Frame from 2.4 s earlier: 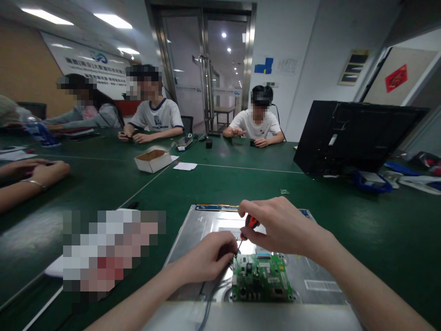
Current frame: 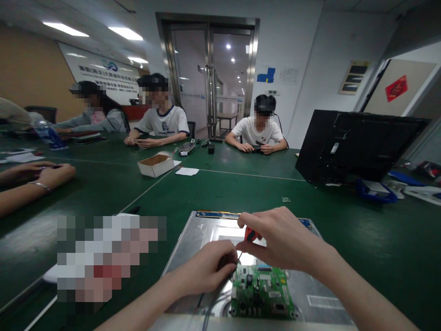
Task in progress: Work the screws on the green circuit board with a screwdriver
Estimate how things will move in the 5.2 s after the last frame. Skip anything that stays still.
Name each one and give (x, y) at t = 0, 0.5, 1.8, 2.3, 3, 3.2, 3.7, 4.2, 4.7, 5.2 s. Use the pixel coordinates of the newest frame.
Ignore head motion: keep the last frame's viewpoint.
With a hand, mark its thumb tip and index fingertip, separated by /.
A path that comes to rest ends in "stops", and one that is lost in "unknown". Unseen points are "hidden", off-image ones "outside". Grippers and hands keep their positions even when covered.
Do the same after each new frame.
right hand: (244, 244)/(245, 237) (246, 243)/(244, 236) (245, 242)/(240, 229) stops

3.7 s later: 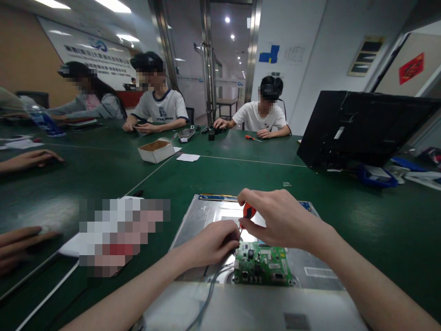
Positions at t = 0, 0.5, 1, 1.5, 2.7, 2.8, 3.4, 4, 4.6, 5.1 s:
red and black screwdriver: (247, 213) (248, 212) (248, 211) (248, 212) (259, 201) (259, 200) (259, 201) (266, 204) (264, 214) (261, 224)
left hand: (237, 242)/(238, 243) (236, 242)/(237, 243) (235, 238)/(238, 240) (236, 241)/(238, 244) (228, 234)/(235, 233) (228, 227)/(235, 226) (228, 226)/(232, 232) (234, 259)/(234, 260) (237, 287)/(240, 287) (238, 289)/(241, 287)
right hand: (245, 220)/(241, 209) (248, 218)/(243, 211) (248, 216)/(242, 206) (246, 218)/(241, 209) (252, 205)/(255, 194) (252, 205)/(254, 193) (252, 207)/(253, 195) (257, 211)/(258, 198) (256, 226)/(256, 212) (255, 233)/(253, 222)

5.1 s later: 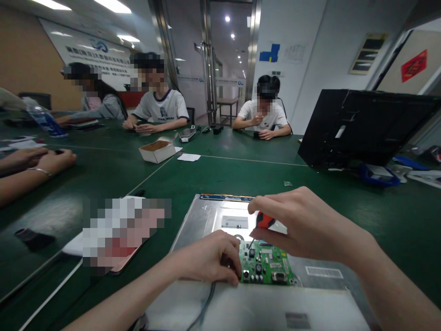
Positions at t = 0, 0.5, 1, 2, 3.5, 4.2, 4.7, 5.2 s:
red and black screwdriver: (262, 223) (260, 234) (257, 239) (248, 249) (246, 252) (247, 252) (246, 255) (248, 251)
left hand: (240, 288)/(243, 286) (236, 282)/(243, 285) (240, 285)/(241, 285) (237, 283)/(238, 285) (238, 280)/(242, 278) stops
right hand: (256, 232)/(255, 222) (254, 245)/(252, 233) (251, 250)/(250, 239) (245, 264)/(246, 255) (242, 262)/(243, 256) (247, 262)/(244, 258) (250, 272)/(249, 262) (246, 261)/(244, 256)

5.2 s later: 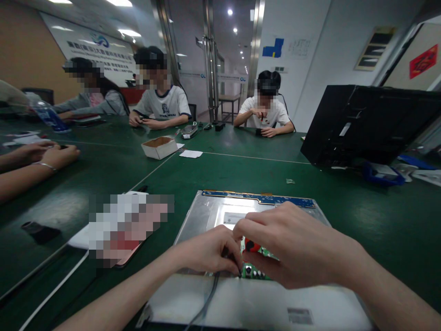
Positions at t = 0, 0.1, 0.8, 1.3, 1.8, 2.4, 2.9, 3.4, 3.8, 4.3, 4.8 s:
right hand: (249, 256)/(247, 252) (248, 256)/(248, 252) (249, 253)/(250, 250) (256, 264)/(251, 256) (252, 259)/(250, 256) (249, 256)/(251, 253) (255, 260)/(252, 253) (252, 258)/(250, 253) (254, 261)/(253, 254) (251, 259)/(253, 255) (252, 255)/(253, 252)

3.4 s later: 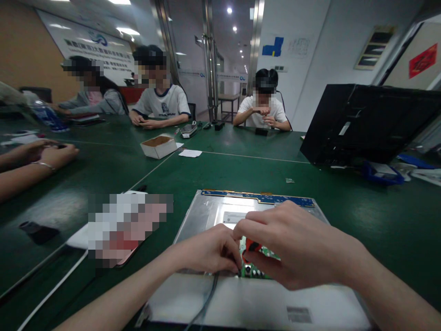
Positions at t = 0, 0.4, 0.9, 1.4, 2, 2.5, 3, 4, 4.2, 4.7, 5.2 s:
right hand: (252, 257)/(250, 252) (254, 260)/(252, 253) (251, 258)/(253, 254) (252, 254)/(253, 252) (251, 260)/(253, 251) (252, 254)/(253, 253) (257, 259)/(254, 254) (251, 265)/(252, 258) (261, 269)/(254, 262) (258, 269)/(252, 259) (257, 265)/(253, 257)

